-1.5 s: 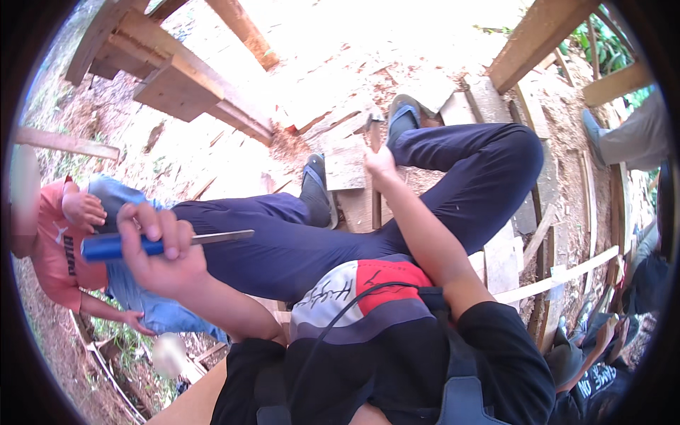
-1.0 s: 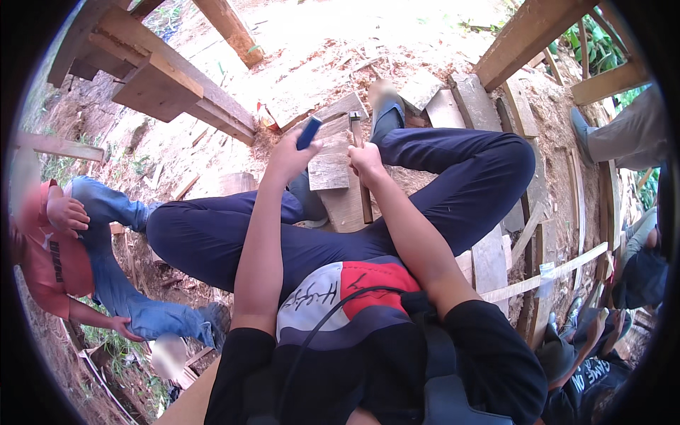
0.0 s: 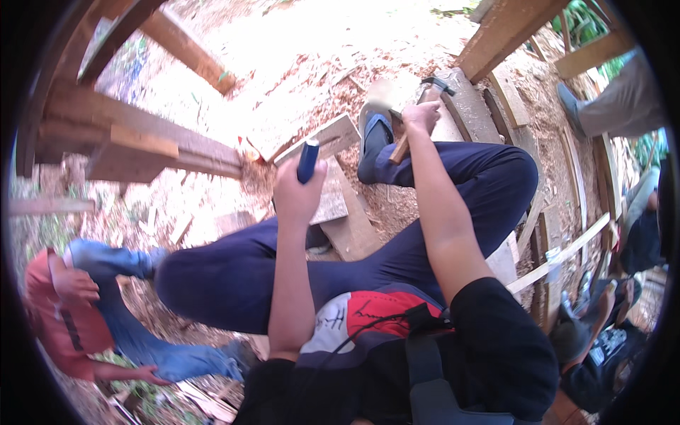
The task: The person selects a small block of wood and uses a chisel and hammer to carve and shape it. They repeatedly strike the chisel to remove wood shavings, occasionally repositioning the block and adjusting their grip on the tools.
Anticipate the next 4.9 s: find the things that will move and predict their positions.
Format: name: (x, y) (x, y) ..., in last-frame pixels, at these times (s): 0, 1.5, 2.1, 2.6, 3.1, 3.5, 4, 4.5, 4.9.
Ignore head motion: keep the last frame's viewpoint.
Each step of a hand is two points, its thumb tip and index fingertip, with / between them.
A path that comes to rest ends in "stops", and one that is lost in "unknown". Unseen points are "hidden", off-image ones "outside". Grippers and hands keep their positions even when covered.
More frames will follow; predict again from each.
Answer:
blue-handled chisel: (305, 168) (301, 222) (323, 203) (225, 132) (229, 154) (257, 164) (270, 192) (285, 192) (317, 200)
claw hammer with wooden handle: (419, 117) (453, 119) (453, 119) (453, 119) (453, 119) (453, 119) (453, 119) (453, 119) (460, 125)
thick pale wooden block: hidden (342, 57) (387, 68) (362, 108) (320, 198) (328, 196) (326, 196) (332, 196) (337, 199)
flat pale wood offcut: (329, 198) (329, 198) (333, 205) (302, 175) (267, 141) stops
left hand: (321, 167)/(308, 161) (319, 223)/(307, 214) (340, 225)/(343, 183) (233, 99)/(230, 117) (225, 120)/(234, 130) (258, 138)/(264, 146) (270, 167)/(273, 172) (298, 173)/(291, 179) (348, 183)/(303, 180)
right hand: (413, 105)/(437, 106) (384, 68)/(350, 58) (420, 79)/(390, 63) (384, 112)/(364, 104) (355, 211)/(313, 186) (330, 221)/(331, 182) (332, 182)/(339, 167) (449, 94)/(470, 108) (453, 121)/(473, 120)

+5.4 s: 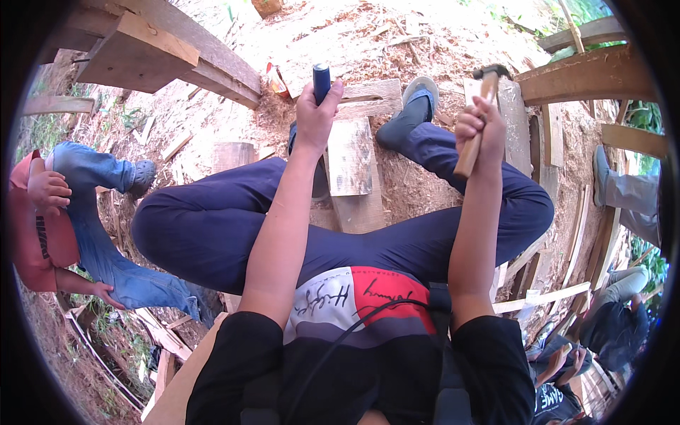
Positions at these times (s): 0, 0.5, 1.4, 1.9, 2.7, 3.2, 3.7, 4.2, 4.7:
blue-handled chisel: (321, 90) (333, 93) (350, 99) (333, 91) (326, 94) (331, 96) (330, 97) (329, 95) (330, 91)
claw hammer with wooden handle: (477, 119) (394, 207) (395, 204) (394, 206) (394, 207) (394, 206) (393, 205) (394, 207) (394, 200)
left hand: (341, 84)/(337, 91) (356, 88)/(347, 77) (367, 113)/(356, 102) (355, 97)/(333, 98) (352, 96)/(325, 100) (357, 100)/(328, 104) (357, 100)/(328, 105) (354, 97)/(326, 103) (348, 98)/(331, 94)
right hand: (480, 100)/(479, 104) (382, 201)/(382, 197) (382, 195)/(380, 187) (381, 195)/(379, 189) (379, 194)/(379, 191) (380, 195)/(379, 189) (379, 194)/(379, 190) (378, 196)/(380, 193) (380, 193)/(383, 182)

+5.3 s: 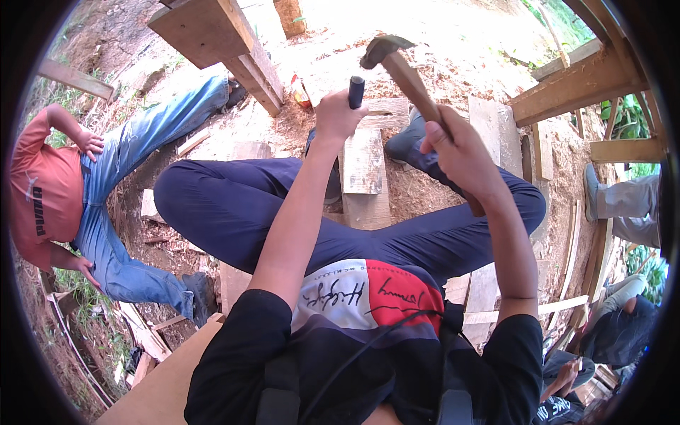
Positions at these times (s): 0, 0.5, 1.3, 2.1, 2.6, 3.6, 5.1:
blue-handled chisel: (355, 98) (357, 99) (355, 102) (353, 107) (348, 107) (323, 100) (340, 105)
claw hammer with wooden handle: (427, 112) (429, 96) (417, 107) (420, 130) (385, 152) stops
left hand: (366, 106)/(354, 105) (365, 109)/(354, 105) (364, 108)/(353, 104) (365, 115)/(353, 112) (362, 115)/(351, 113) (341, 100)/(333, 100) (360, 109)/(343, 109)
right hand: (429, 122)/(427, 128) (434, 110)/(441, 122) (423, 125)/(434, 131) (421, 139)/(425, 147) (361, 164)/(394, 161) stops

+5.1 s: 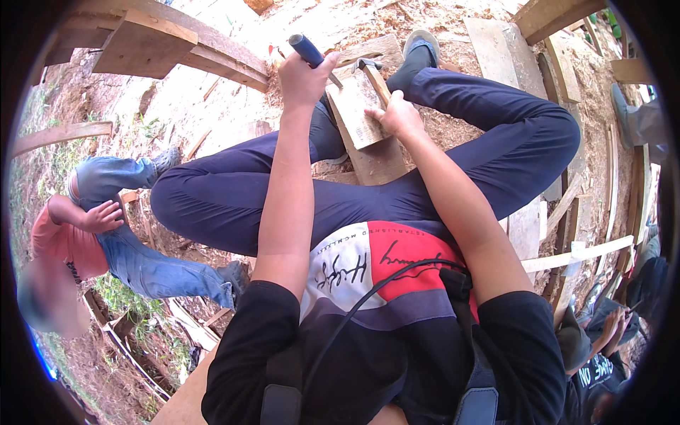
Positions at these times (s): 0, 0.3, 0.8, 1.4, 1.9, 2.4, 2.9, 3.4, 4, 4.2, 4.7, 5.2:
blue-handled chisel: (314, 58) (313, 57) (330, 46) (331, 46) (328, 48) (325, 54) (283, 73) (285, 71) (295, 69) (294, 70) (273, 72) (294, 64)
claw hammer with wooden handle: (387, 98) (386, 96) (438, 2) outside outside (399, 88) (388, 98) stops
left hand: (336, 56)/(320, 61) (338, 55)/(322, 60) (347, 53)/(331, 56) (344, 55)/(331, 53) (341, 55)/(328, 57) (343, 56)/(329, 58) (295, 61)/(292, 66) (293, 59)/(295, 64) (307, 61)/(309, 70) (305, 60)/(308, 71) (282, 54)/(282, 62) (313, 56)/(309, 64)
right hand: (367, 112)/(395, 103) (367, 112)/(396, 102) (431, 8)/(430, 17) outside (406, 11)/(420, 15) (370, 104)/(406, 96) (369, 121)/(397, 104) stops

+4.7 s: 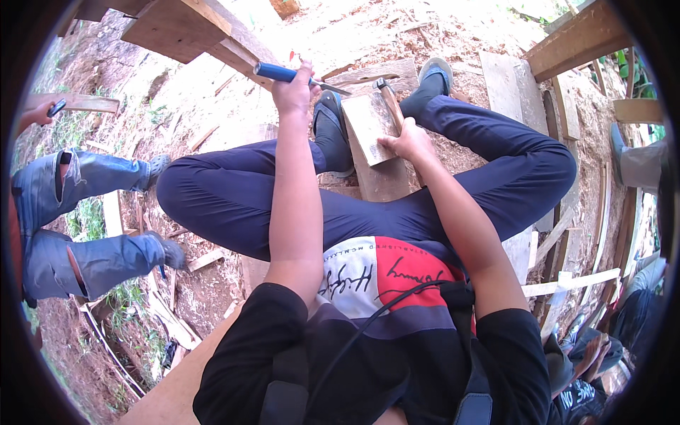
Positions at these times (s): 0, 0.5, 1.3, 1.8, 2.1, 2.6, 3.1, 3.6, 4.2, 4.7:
blue-handled chisel: (297, 78) (318, 73) (333, 82) (328, 87) (334, 104) (358, 110) (316, 81) hidden hidden (51, 168)
thick pale wooden block: (371, 129) (373, 128) (378, 125) (376, 130) (382, 121) (380, 129) (380, 111) hidden hidden hidden
left hand: (309, 61)/(308, 69) (338, 69)/(332, 76) (348, 78)/(343, 89) (343, 80)/(339, 91) (339, 87)/(339, 102) (371, 99)/(364, 108) (331, 65)/(336, 75) unknown
right hand: (381, 141)/(407, 129) (385, 140)/(410, 127) (388, 136)/(395, 125) (385, 145)/(394, 128) (396, 138)/(402, 125) (395, 133)/(394, 131) (397, 117)/(391, 124) (454, 101)/(440, 101) outside unknown

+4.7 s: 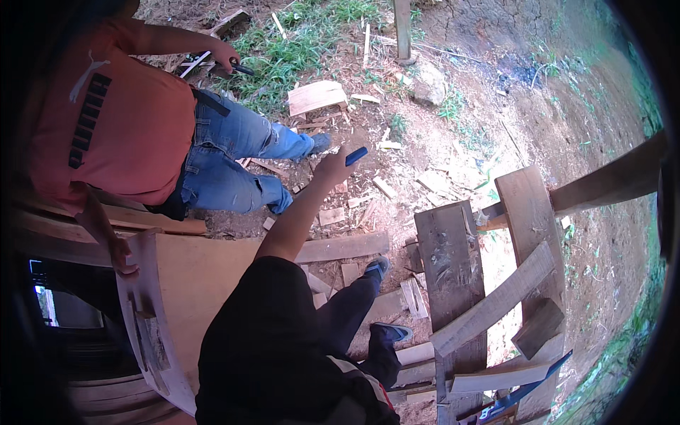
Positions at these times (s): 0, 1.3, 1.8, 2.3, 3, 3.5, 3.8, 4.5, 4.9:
blue-handled chisel: (342, 163) (289, 109) (244, 119) (278, 151) (313, 119) (299, 128) (316, 170) (331, 126) (329, 130)
claw hammer with wooden handle: hidden (410, 126) (404, 39) (305, 63) (247, 114) (248, 121) (261, 144) (285, 151) (297, 163)
thick pale wooden block: hidden (410, 136) (409, 48) (312, 64) (249, 122) (251, 130) (269, 153) (295, 152) (305, 166)
left hand: (355, 170)/(343, 156) (298, 104)/(296, 114) (248, 110)/(250, 118) (283, 143)/(286, 151) (302, 124)/(314, 129) (290, 133)/(300, 139) (313, 172)/(319, 175) (324, 129)/(327, 131) (324, 136)/(328, 141)
right hand: (420, 357)/(430, 353) (415, 129)/(420, 130) (406, 40)/(412, 39) (310, 58)/(313, 57) (244, 119)/(251, 117) (247, 126)/(252, 127) (260, 152)/(267, 151) (287, 153)/(291, 152) (300, 165)/(302, 166)

